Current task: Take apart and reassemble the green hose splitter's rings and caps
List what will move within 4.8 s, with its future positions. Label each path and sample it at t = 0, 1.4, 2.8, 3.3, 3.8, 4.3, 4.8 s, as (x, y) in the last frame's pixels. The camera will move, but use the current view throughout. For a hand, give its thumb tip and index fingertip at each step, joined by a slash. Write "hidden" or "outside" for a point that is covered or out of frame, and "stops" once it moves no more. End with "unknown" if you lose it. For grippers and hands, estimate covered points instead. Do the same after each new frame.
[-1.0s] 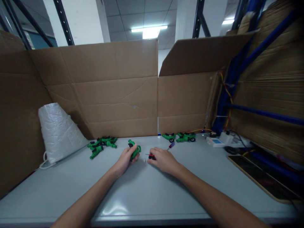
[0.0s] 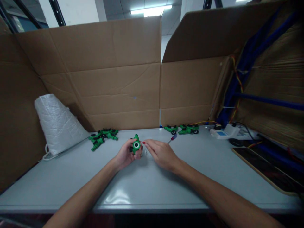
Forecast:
green hose splitter: (136, 145) (136, 141) (137, 142) (139, 143) (138, 143) (132, 139) (134, 140)
red screwdriver: (145, 144) (148, 146) stops
white ring: (136, 145) (140, 143) (142, 145) (144, 148) (145, 151) (147, 153) (145, 154)
left hand: (137, 140)/(140, 148) (140, 138)/(137, 148) (142, 141)/(138, 149) (144, 143)/(141, 151) (143, 142)/(140, 151) (136, 137)/(134, 145) (140, 142)/(136, 141)
right hand: (146, 146)/(144, 147) (146, 147)/(149, 153) (145, 145)/(152, 150) (146, 147)/(150, 151) stops

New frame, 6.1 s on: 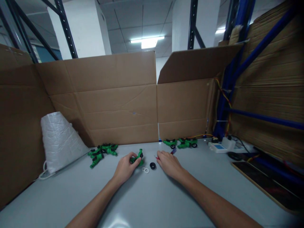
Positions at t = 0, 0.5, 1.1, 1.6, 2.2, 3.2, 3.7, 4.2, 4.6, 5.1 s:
red screwdriver: (158, 159) (165, 167) stops
purple-handled screwdriver: (173, 152) (167, 160) hidden hidden (167, 153) stops
left hand: (141, 159)/(138, 160) (138, 158)/(139, 161) (135, 161)/(139, 161) (142, 166)/(141, 166) (145, 163)/(145, 163) (144, 163)/(146, 158) (136, 152)/(139, 152) (136, 150)/(141, 155) (139, 154)/(139, 153) (144, 158)/(141, 157)
right hand: (159, 159)/(159, 159) (168, 154)/(167, 152) (167, 158)/(166, 155) (167, 156)/(165, 153) (149, 156)/(148, 158) (151, 156)/(152, 162) (147, 166)/(149, 168) (148, 165)/(149, 168) (147, 159)/(149, 165) (146, 159)/(148, 163)

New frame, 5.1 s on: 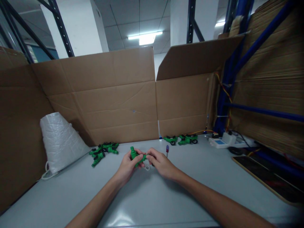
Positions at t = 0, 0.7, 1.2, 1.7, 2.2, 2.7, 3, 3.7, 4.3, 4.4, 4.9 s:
green hose splitter: (137, 158) (141, 159) (135, 156) (135, 153) (133, 153) (136, 151) (135, 149) (143, 159) (154, 179) stops
purple-handled screwdriver: (167, 150) (167, 150) (167, 150) (167, 150) (167, 150) (166, 157) (166, 153) (166, 145) (161, 145) (161, 145) (158, 139)
small black O-ring: hidden (149, 156) (148, 157) (149, 163) (149, 163) (149, 163) (149, 163) (149, 163) hidden hidden hidden
left hand: (144, 155)/(141, 154) (146, 160)/(144, 158) (140, 151)/(137, 150) (141, 152)/(137, 151) (140, 151)/(137, 151) (141, 153)/(138, 149) (140, 152)/(138, 147) (147, 162)/(145, 157) (160, 186)/(159, 179) (160, 185)/(159, 179) (160, 181)/(159, 177)
right hand: (146, 156)/(148, 160) (148, 157)/(151, 162) (149, 156)/(149, 162) (148, 158)/(147, 161) (150, 161)/(148, 161) (162, 147)/(161, 148) (163, 149)/(163, 150) (172, 148)/(170, 145) (166, 147)/(167, 146) (164, 148)/(165, 147) (166, 144)/(162, 140)

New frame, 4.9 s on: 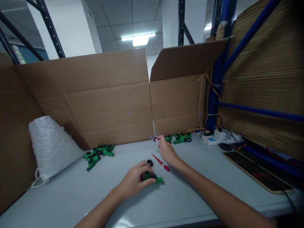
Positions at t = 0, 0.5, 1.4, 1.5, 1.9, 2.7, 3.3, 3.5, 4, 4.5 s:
purple-handled screwdriver: (154, 139) (154, 140) (155, 150) (154, 150) (152, 153) stops
left hand: (156, 181)/(155, 177) (155, 180)/(154, 176) (154, 178)/(153, 175) (154, 179)/(153, 175) (154, 178)/(154, 174) (153, 178)/(152, 175) (152, 175)/(151, 172) stops
right hand: (161, 144)/(157, 141) (151, 142)/(155, 148) (147, 151)/(150, 156) (147, 149)/(149, 158) (145, 150)/(147, 162) (143, 156)/(144, 159) (142, 155)/(142, 159) (143, 155)/(143, 157) (145, 156)/(144, 148) (146, 151)/(149, 156)

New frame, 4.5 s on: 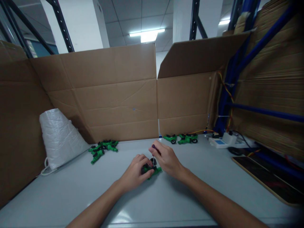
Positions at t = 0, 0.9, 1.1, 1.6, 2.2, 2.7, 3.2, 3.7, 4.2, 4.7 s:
right hand: (150, 149)/(153, 153) (151, 144)/(149, 147) (152, 144)/(151, 148) (148, 149)/(148, 154) (152, 145)/(151, 152) (148, 149)/(150, 150) (150, 147)/(150, 148) (151, 147)/(150, 149) (151, 146)/(150, 150) (152, 145)/(149, 151)

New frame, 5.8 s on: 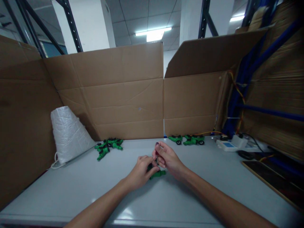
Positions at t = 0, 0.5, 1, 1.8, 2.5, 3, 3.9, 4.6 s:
left hand: (160, 170)/(158, 169) (161, 171)/(158, 170) (160, 172)/(158, 170) (159, 170)/(157, 169) (160, 170)/(157, 170) (159, 173)/(158, 170) (154, 172)/(158, 171) (157, 172)/(157, 171)
right hand: (158, 145)/(156, 150) (157, 147)/(156, 152) (159, 144)/(154, 154) (156, 147)/(156, 151) (159, 143)/(155, 150) (155, 148)/(152, 151) (154, 150)/(154, 153) (153, 151)/(153, 151)

